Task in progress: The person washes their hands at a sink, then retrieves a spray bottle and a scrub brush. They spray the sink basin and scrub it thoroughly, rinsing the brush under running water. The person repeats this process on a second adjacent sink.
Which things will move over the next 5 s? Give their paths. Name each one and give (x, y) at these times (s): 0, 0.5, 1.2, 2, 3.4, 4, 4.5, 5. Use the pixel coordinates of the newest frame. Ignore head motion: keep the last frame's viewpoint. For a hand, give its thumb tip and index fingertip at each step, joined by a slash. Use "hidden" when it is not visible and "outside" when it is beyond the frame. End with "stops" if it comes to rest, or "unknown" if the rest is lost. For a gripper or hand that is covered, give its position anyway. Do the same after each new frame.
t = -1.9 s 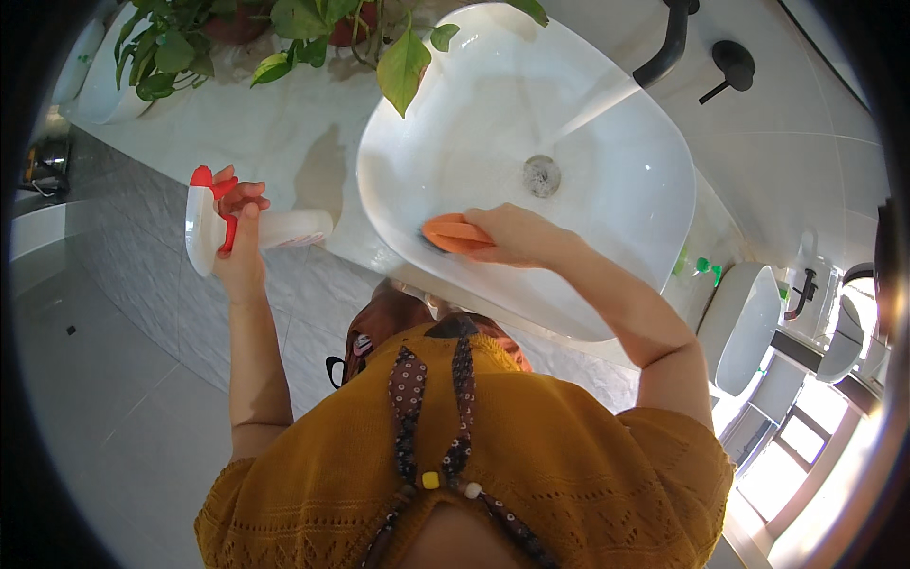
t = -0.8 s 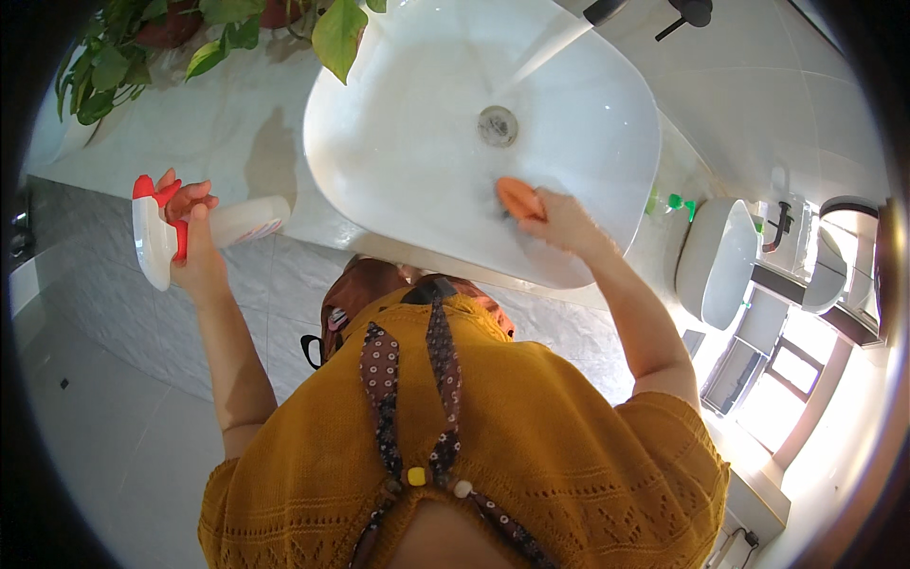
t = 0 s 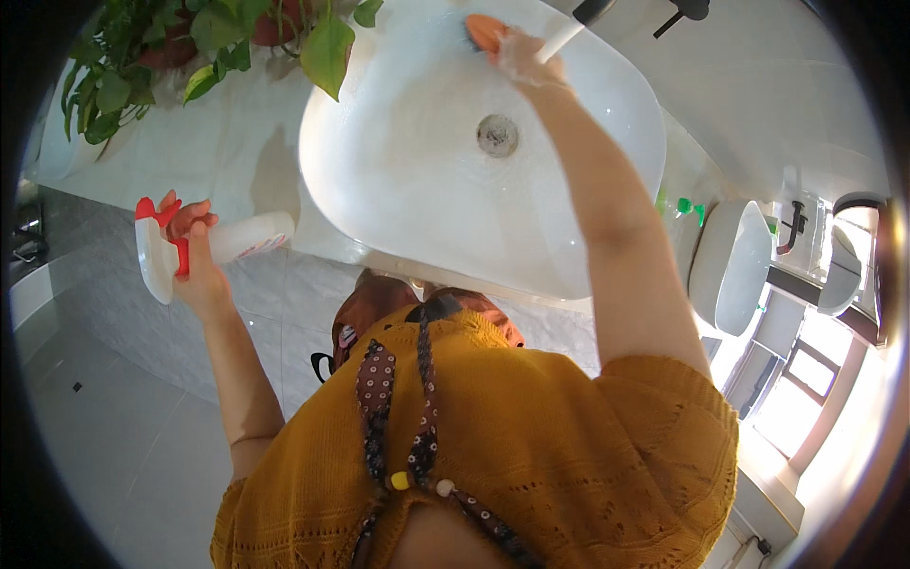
orange scrub brush: (491, 37) (586, 180) (446, 50) (502, 192) (424, 187) (522, 36) (562, 150) (631, 45)
left hand: (196, 219)/(168, 194) (203, 223)/(164, 197) (212, 231)/(178, 205) (220, 238)/(187, 210) (215, 226)/(180, 199) (201, 220)/(170, 197) (203, 212)/(166, 180) (198, 212)/(166, 189)
right hand: (485, 54)/(502, 47) (589, 200)/(598, 186) (429, 75)/(455, 59) (502, 217)/(510, 200) (432, 209)/(437, 193) (508, 55)/(525, 47) (562, 159)/(580, 161) (644, 20)/(642, 12)

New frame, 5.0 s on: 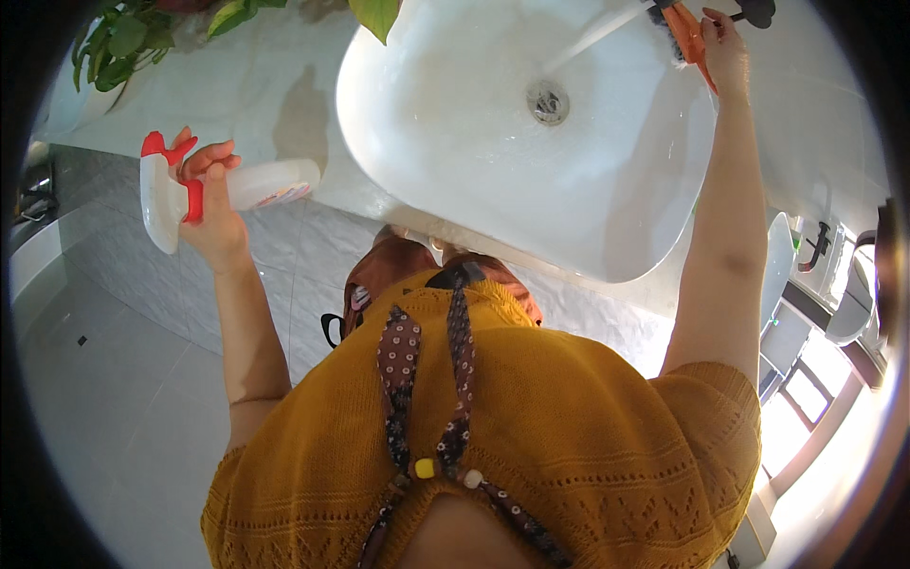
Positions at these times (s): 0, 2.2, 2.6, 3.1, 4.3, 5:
white spray bottle with red trigger: (227, 189) (286, 250) (310, 319) (324, 372) (326, 353) (332, 351)
orange scrub brush: (687, 38) (614, 165) (590, 184) (581, 164) stops
black faucet lever handle: (751, 13) hidden hidden outside stops
left hand: (216, 158)/(181, 132) (307, 233)/(291, 220) (301, 303)/(283, 292) (320, 360)/(315, 359) (331, 345)/(326, 344) (353, 340)/(347, 342)
right hand: (707, 18)/(705, 10) (599, 149)/(610, 143) (570, 193)/(586, 165) (446, 217)/(450, 167) (448, 215)/(448, 188) (587, 290)/(596, 293)

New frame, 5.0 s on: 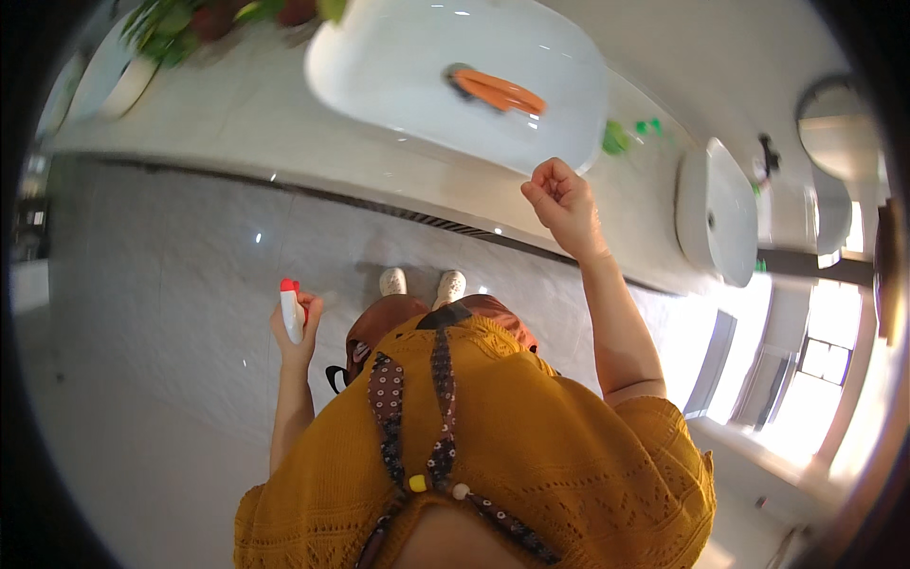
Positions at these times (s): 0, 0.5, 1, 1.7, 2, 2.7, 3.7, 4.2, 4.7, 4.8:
white spray bottle with red trigger: (296, 313) (402, 278) (466, 157) (430, 156) (431, 144) (658, 235) (725, 289) (748, 288) (735, 301) (731, 290)
orange scrub brush: (496, 91) (496, 91) (496, 91) (496, 91) (476, 79) (746, 177) (747, 261) (769, 265) (742, 255) (730, 249)
left hand: (317, 301)/(312, 305) (420, 232)/(413, 182) (492, 54)/(477, 50) (444, 59)/(443, 43) (424, 57)/(424, 45) (707, 178)/(691, 115) (735, 270)/(735, 249) (744, 283)/(756, 263) (736, 297)/(746, 281) (734, 288)/(740, 271)
right hand: (525, 188)/(536, 192) (680, 317)/(682, 325) (726, 356)/(724, 362) (768, 339)/(767, 344) (765, 341)/(764, 346) (778, 340)/(776, 344) (757, 271)/(759, 270) (769, 272)/(771, 262) (726, 249)/(723, 251) (731, 251)/(730, 251)

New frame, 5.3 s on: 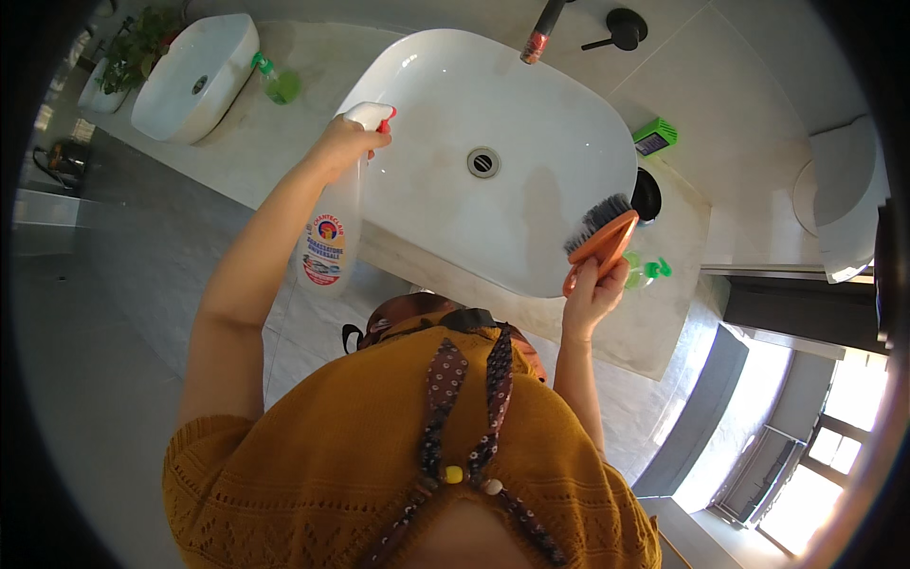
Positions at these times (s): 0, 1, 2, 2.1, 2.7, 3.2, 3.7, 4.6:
white spray bottle with red trigger: (336, 206) (398, 212) (271, 207) (269, 202) (302, 141) (261, 182) (258, 178) (272, 169)
orange scrub brush: (603, 240) (639, 262) (620, 251) (621, 252) (597, 247) (437, 197) (469, 83) (517, 87)
left hand: (390, 139)/(396, 120) (481, 197)/(481, 181) (340, 168)/(328, 149) (336, 158)/(322, 143) (367, 71)/(353, 62) (249, 142)/(235, 126) (252, 152)/(236, 135) (268, 143)/(252, 124)
right hand: (595, 258)/(599, 263) (636, 280)/(637, 283) (616, 271)/(618, 271) (617, 272)/(619, 273) (600, 266)/(603, 271) (441, 224)/(459, 198) (453, 98)/(473, 89) (506, 100)/(525, 98)

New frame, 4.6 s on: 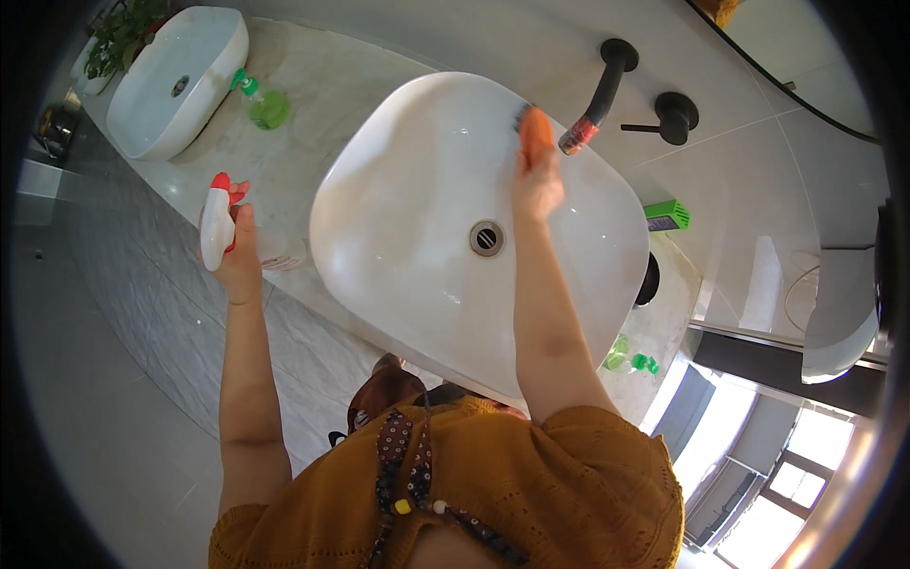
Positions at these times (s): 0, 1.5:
white spray bottle with red trigger: (253, 239) (240, 256)
orange scrub brush: (535, 139) (567, 291)
left hand: (247, 205)/(228, 179) (220, 212)/(203, 190)
right hand: (522, 156)/(543, 158) (576, 313)/(582, 292)

